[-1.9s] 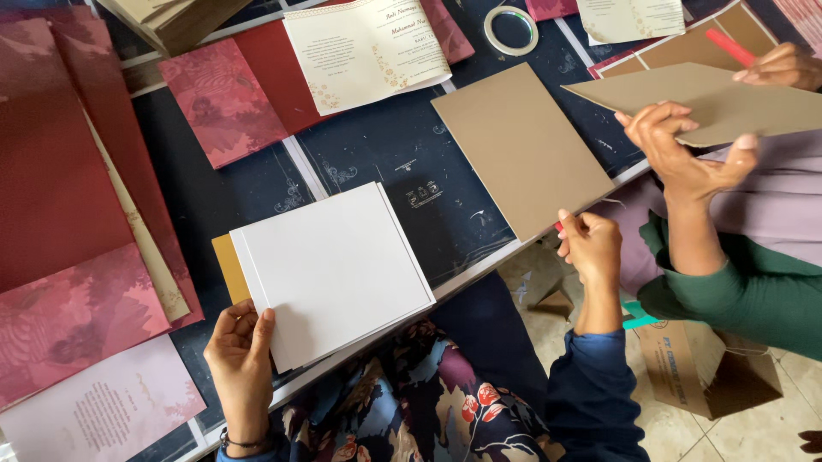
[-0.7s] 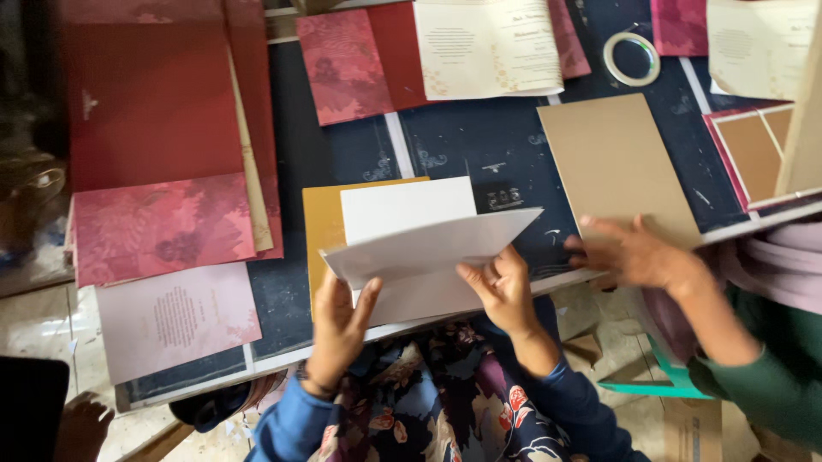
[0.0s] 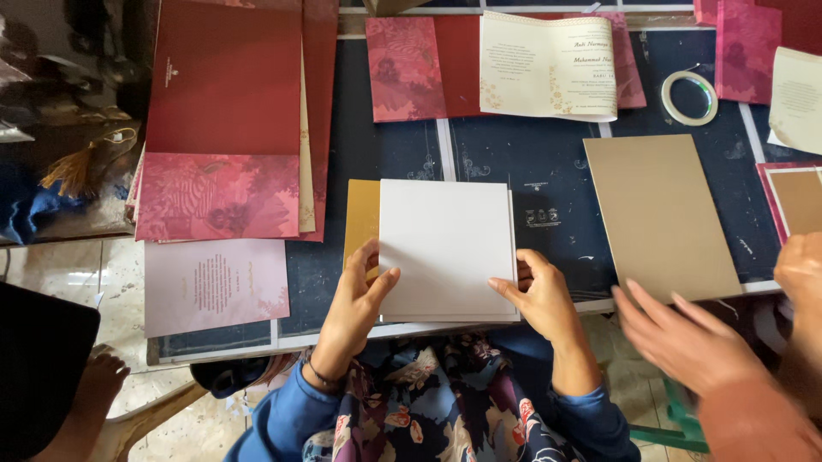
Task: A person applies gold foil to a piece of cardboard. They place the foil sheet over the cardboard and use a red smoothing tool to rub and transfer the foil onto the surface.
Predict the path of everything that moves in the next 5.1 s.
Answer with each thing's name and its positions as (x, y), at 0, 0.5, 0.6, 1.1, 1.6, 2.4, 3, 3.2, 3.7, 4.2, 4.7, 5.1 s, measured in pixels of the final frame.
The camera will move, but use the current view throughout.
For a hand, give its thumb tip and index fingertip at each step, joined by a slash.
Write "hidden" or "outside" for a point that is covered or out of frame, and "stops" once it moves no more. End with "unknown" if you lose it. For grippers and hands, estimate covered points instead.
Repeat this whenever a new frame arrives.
stack of white cards: (446, 250) (454, 246) (458, 240) (451, 254) (444, 243) (167, 275) (222, 279) (282, 312) (228, 313) (217, 306) (243, 288) (243, 288)
stack of gold foil sheets: (363, 221) (363, 221) (363, 221) (363, 221) (363, 221) (363, 221) (405, 245) (405, 243) (404, 246) (405, 245) (403, 247) (410, 242)
left hand: (395, 271)/(376, 246) (401, 268)/(379, 226) (393, 267)/(370, 223) (412, 275)/(380, 249) (400, 281)/(387, 271) (163, 335)/(164, 295) (201, 328)/(181, 299) (235, 332)/(230, 302) (187, 341)/(185, 334) (185, 326)/(142, 322) (316, 299)/(300, 266) (359, 284)/(340, 249)
right hand: (491, 281)/(503, 260) (493, 277)/(515, 243) (494, 273)/(522, 236) (471, 271)/(493, 248) (465, 271)/(478, 250) (452, 265)/(487, 221) (437, 272)/(475, 230) (439, 268)/(474, 228) (455, 256)/(474, 226) (464, 264)/(477, 235) (474, 266)/(479, 242) (476, 283)/(482, 249)

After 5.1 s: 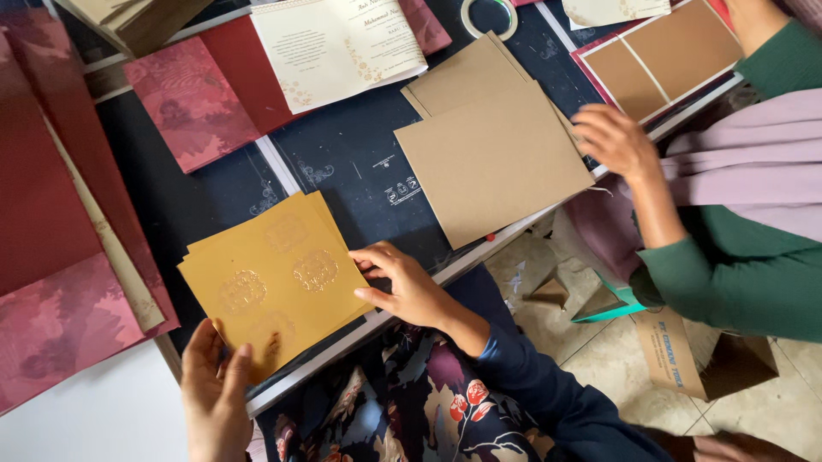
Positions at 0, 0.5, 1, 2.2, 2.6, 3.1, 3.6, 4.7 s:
stack of gold foil sheets: (276, 282) (271, 287) (277, 318) (285, 304) (296, 296) (290, 285) (313, 285) (285, 295)
brown cardboard sheet: (495, 164) (495, 164) (495, 164) (495, 164) (495, 164) (495, 164) (495, 164) (465, 148)
left hand: (242, 350)/(210, 323) (239, 335)/(202, 322) (245, 358)/(229, 340) (293, 332)/(288, 325) (294, 331)/(290, 326) (264, 319)/(254, 311) (279, 325)/(254, 311) (259, 358)/(217, 330)
right hand: (357, 290)/(350, 255) (357, 283)/(356, 245) (355, 296)/(347, 271) (341, 295)/(348, 295) (343, 294)/(349, 295) (351, 269)/(360, 263) (467, 190)/(472, 167) (511, 151)/(555, 135)

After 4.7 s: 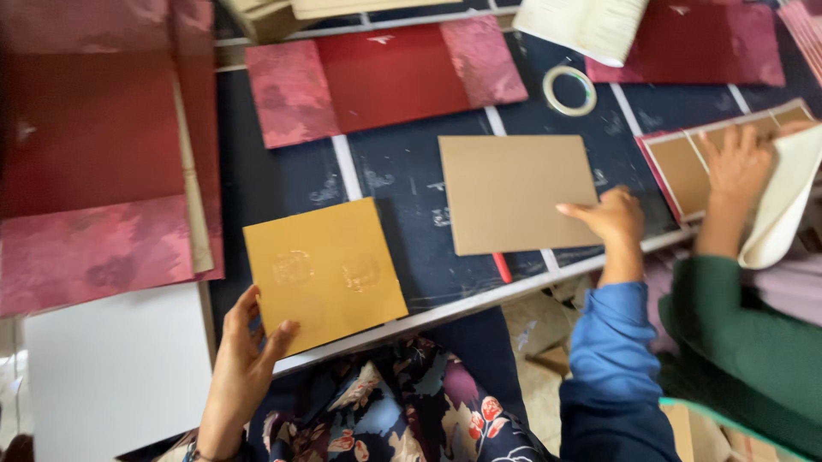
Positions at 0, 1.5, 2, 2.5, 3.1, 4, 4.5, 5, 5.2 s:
stack of gold foil sheets: (325, 276) (93, 282) outside outside outside outside outside outside outside
brown cardboard sheet: (519, 194) (488, 190) (353, 265) (358, 258) (412, 237) (438, 226) stops
red smoothing tool: (501, 267) (501, 267) (483, 222) (527, 221) stops
left hand: (288, 325)/(257, 288) (57, 366)/(13, 354) outside outside outside outside outside outside outside
right hand: (561, 209)/(605, 206) (561, 206)/(564, 199) (496, 247)/(499, 232) (409, 280)/(447, 238) (466, 255)/(492, 250) (516, 221)/(526, 244) stops

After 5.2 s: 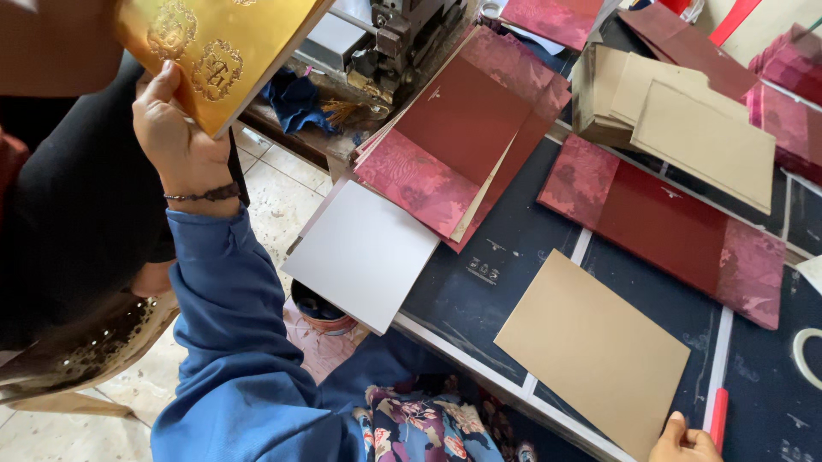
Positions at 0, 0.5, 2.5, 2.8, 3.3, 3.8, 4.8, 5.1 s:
stack of gold foil sheets: (218, 36) (239, 40) hidden hidden hidden hidden hidden hidden
loose pile of red and pink covers: (465, 128) (465, 128) (465, 128) (465, 128) (465, 128) (482, 114) (493, 108) (493, 108)
left hand: (171, 64)/(169, 42) (236, 140)/(243, 86) unknown
right hand: (678, 416)/(672, 441) (677, 410)/(669, 435) (672, 414)/(667, 434) (674, 413)/(667, 441) (673, 414)/(666, 440) (673, 412)/(666, 439) (647, 284)/(692, 262) (592, 242)/(635, 214)

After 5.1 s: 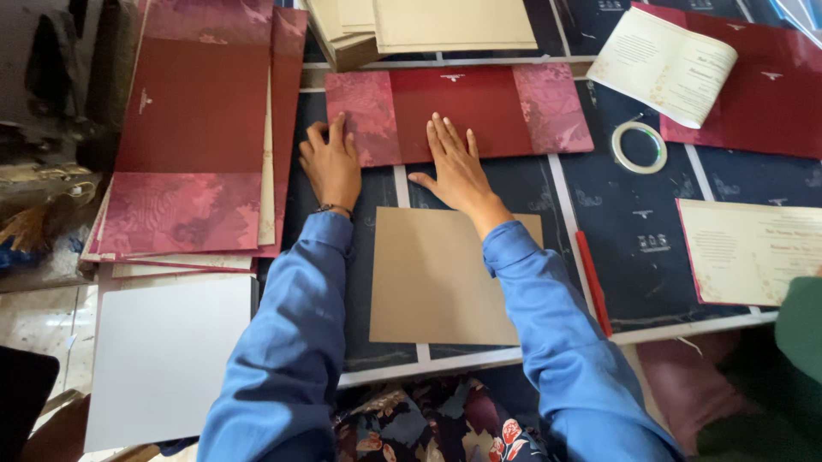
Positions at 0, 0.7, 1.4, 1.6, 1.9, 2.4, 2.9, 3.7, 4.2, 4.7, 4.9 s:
stack of red and pink invitation covers: (457, 114) (456, 110) (457, 108) (454, 109) (455, 112) (450, 121) (471, 109) (468, 130) (502, 99) (518, 136) (548, 150)
left hand: (349, 137)/(341, 115) (350, 138)/(340, 116) (344, 139)/(338, 118) (344, 139)/(339, 118) (347, 135)/(323, 117) (337, 103)/(315, 117) (297, 101)/(288, 87) (352, 135)/(334, 135) (340, 121)/(344, 115) (398, 153)/(396, 161) (418, 182)/(418, 192)
right hand: (408, 176)/(428, 124) (433, 164)/(416, 148) (358, 134)/(369, 89) (412, 130)/(424, 84) (560, 118)/(601, 93) (568, 109)/(585, 124) (641, 107)/(626, 104) (568, 155)/(584, 132) (708, 99)/(695, 88) (550, 166)/(566, 156) (568, 179)/(595, 171)

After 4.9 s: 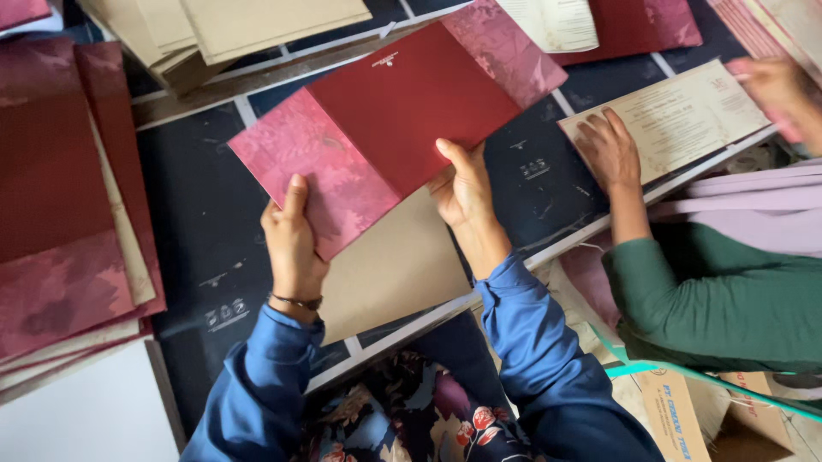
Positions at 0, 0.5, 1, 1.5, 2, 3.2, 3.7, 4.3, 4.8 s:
stack of white cards: (87, 411) (87, 411) (87, 411) (87, 411) (87, 411) outside outside outside outside
stack of red and pink invitation covers: (405, 115) (585, 52) (649, 41) (670, 44) (656, 22) hidden hidden hidden hidden
left hand: (299, 185)/(304, 195) (315, 307)/(306, 278) (329, 338)/(301, 308) (316, 336)/(303, 315) (319, 338)/(292, 314) outside outside outside outside
right hand: (439, 137)/(462, 122) (613, 81)/(609, 68) (670, 63)/(670, 70) (694, 72)/(686, 61) (524, 123)/(527, 118) (454, 221)/(465, 219) (457, 220)/(465, 220) stops

